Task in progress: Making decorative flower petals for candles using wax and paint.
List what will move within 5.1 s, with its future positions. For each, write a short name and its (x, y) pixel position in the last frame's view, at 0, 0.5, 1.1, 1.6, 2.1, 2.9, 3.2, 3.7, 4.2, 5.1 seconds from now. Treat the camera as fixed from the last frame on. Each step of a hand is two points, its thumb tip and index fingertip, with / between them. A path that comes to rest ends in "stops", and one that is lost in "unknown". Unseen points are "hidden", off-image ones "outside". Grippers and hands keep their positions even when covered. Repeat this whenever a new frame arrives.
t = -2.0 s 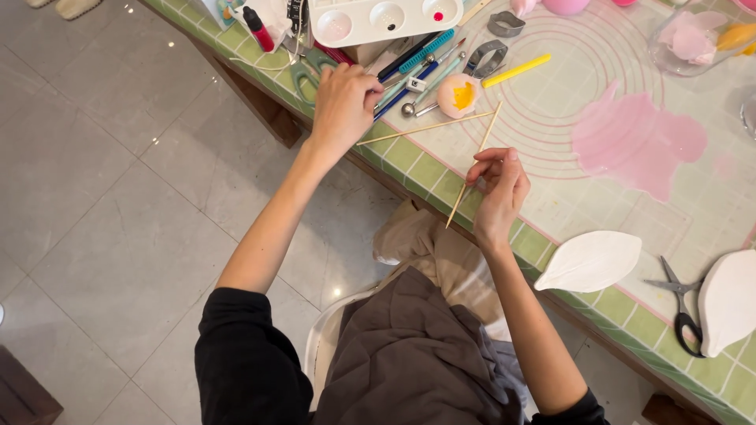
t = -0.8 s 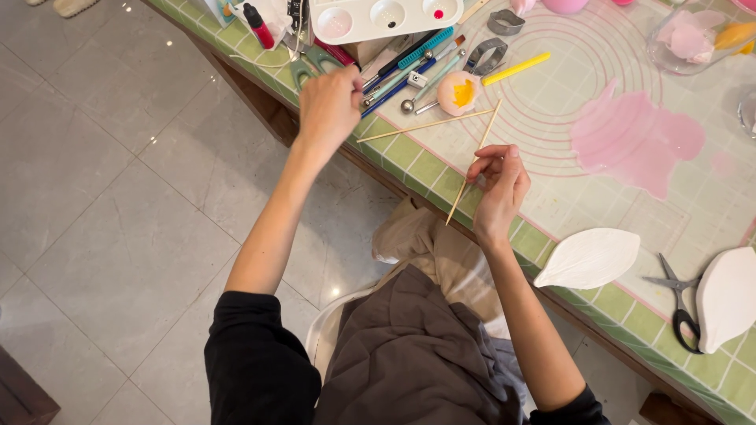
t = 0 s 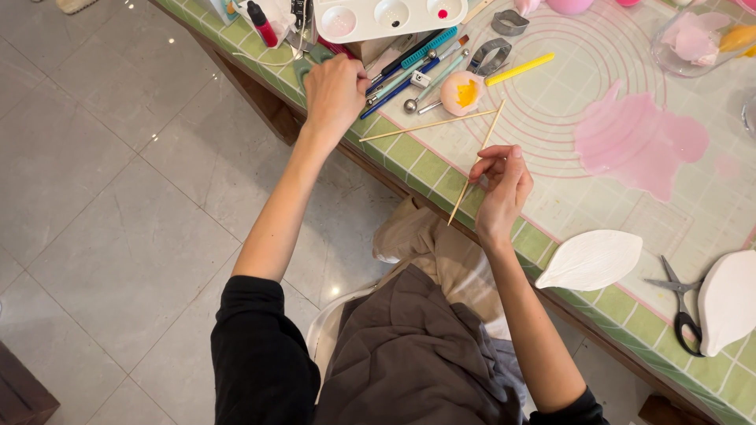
long black-handled paintbrush: (404, 57) (380, 60) (500, 147) (461, 137) outside outside outside outside outside outside
left hand: (360, 80)/(362, 79) (332, 84)/(342, 79) (428, 186)/(438, 171) (450, 155)/(449, 149) outside outside outside outside outside outside
right hand: (521, 150)/(483, 158) (521, 150)/(482, 157) (500, 150)/(482, 146) (497, 152)/(480, 142) (507, 152)/(478, 149) stops

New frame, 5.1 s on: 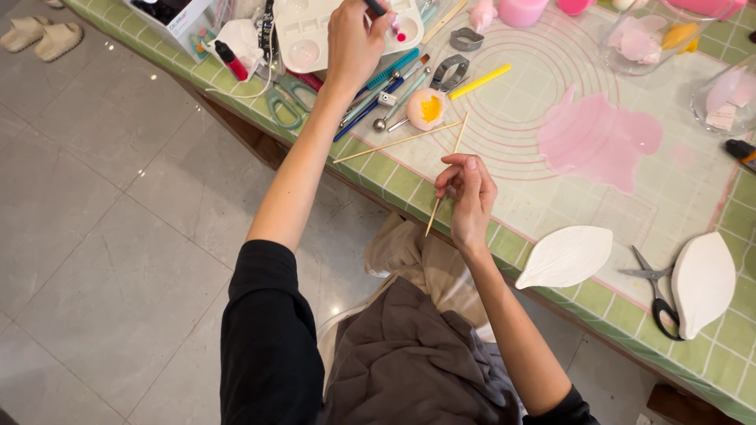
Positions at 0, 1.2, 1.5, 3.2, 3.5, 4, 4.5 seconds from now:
long black-handled paintbrush: (372, 5) outside outside outside outside outside outside
left hand: (390, 13)/(383, 10) outside outside outside outside outside (355, 5)/(349, 16)
right hand: (474, 161)/(445, 162) outside (755, 96)/(753, 97) (652, 17)/(654, 18) (635, 75)/(652, 73) unknown

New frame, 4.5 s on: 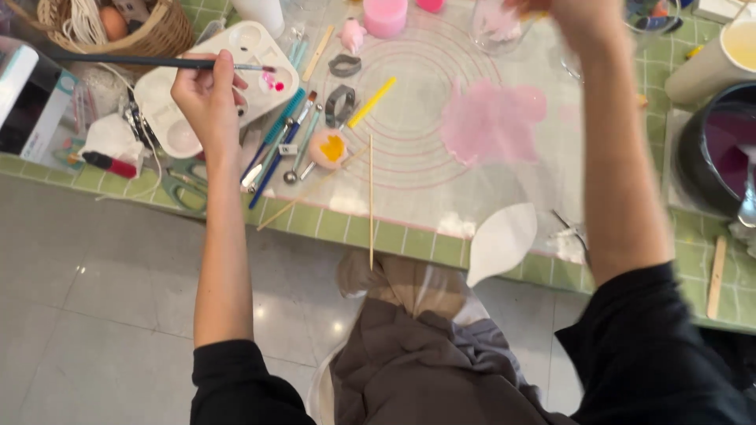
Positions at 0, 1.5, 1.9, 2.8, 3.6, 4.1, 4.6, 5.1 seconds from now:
long black-handled paintbrush: (163, 61) (162, 76) (176, 91) (202, 62) (207, 63) (219, 65) (272, 127) (208, 116)
small pale pink wax petal: hidden (502, 158) (369, 180) (405, 145) (411, 138) stops
left hand: (224, 51)/(222, 62) (219, 57)/(215, 60) (218, 60)/(213, 57) (243, 60)/(243, 62) (230, 55)/(232, 59) (232, 56)/(230, 58) (301, 118)/(310, 116) (269, 85)/(268, 90)

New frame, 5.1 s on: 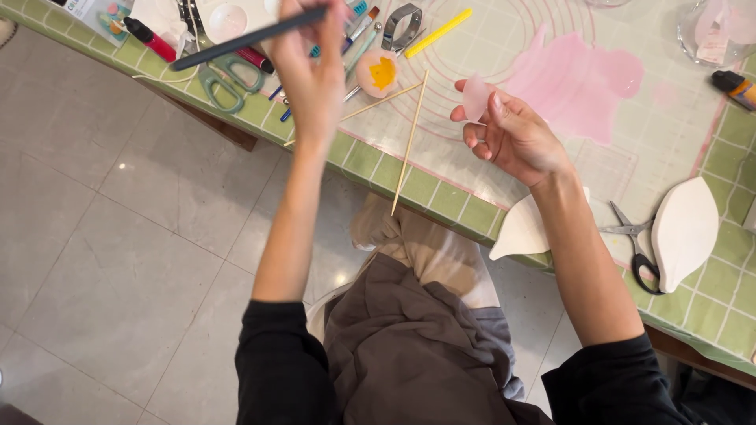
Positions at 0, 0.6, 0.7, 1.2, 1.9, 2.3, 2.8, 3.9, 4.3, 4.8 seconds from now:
long black-handled paintbrush: (269, 32) (276, 67) (277, 75) (285, 120) (379, 145) (381, 121) (408, 117) (408, 183) (415, 186) (441, 168)
small pale pink wax petal: (475, 98) (473, 98) (477, 95) (516, 138) (517, 198) (511, 205) (511, 221) (556, 248) (553, 252) (547, 243)
left hand: (338, 8)/(336, 15) outside outside (383, 115)/(390, 110) (489, 199)/(481, 194) (461, 158)/(462, 156) (450, 143)/(459, 150) (514, 266)/(504, 257) (520, 269)/(516, 259) (527, 254)/(524, 245)
right hand: (497, 93)/(459, 89) (496, 92)/(460, 88) (499, 90)/(463, 87) (538, 134)/(495, 121) (550, 198)/(510, 189) (541, 203)/(501, 193) (512, 225)/(516, 206) (570, 232)/(584, 249) (572, 236)/(584, 254) (562, 229)/(579, 243)

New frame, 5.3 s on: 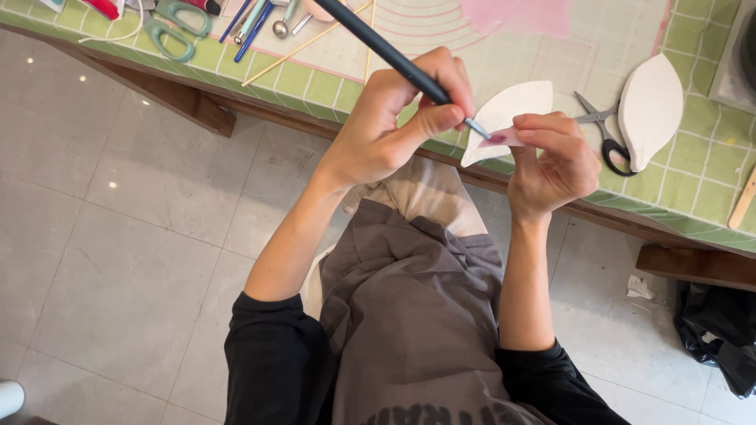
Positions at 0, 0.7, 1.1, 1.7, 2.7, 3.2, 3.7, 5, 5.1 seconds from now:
long black-handled paintbrush: (384, 50) (368, 54) (345, 62) (351, 64) (342, 26) (390, 73) (401, 73) (418, 77) (415, 75)
small pale pink wax petal: (503, 138) (509, 141) (524, 150) (529, 167) (486, 105) stops
left hand: (464, 122)/(458, 125) (450, 115)/(443, 119) (440, 129)/(447, 122) (460, 130)/(465, 129) (434, 60)/(433, 68) (473, 85)/(463, 89) (480, 87)/(470, 92) (484, 89)/(471, 97) (477, 86)/(466, 94)
right hand: (509, 126)/(528, 132) (516, 129)/(535, 135) (543, 139)/(552, 151) (545, 158)/(560, 165) (500, 105)/(503, 95) (501, 106)/(502, 101) stops

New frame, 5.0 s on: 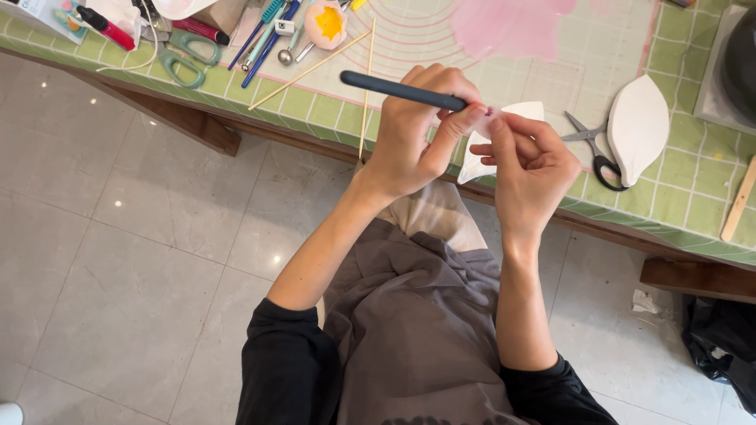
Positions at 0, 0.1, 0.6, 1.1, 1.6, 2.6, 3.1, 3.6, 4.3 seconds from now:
long black-handled paintbrush: (419, 96) (417, 93) (433, 104) (421, 91) (448, 102) (451, 90) (428, 99) (430, 109) (433, 108)
left hand: (482, 107)/(470, 114) (476, 104)/(465, 111) (473, 107)/(460, 113) (470, 97)/(457, 107) (488, 107)/(474, 117) (478, 95)/(464, 104) (478, 105)/(463, 116) (476, 115)/(466, 122) (484, 116)/(476, 122)

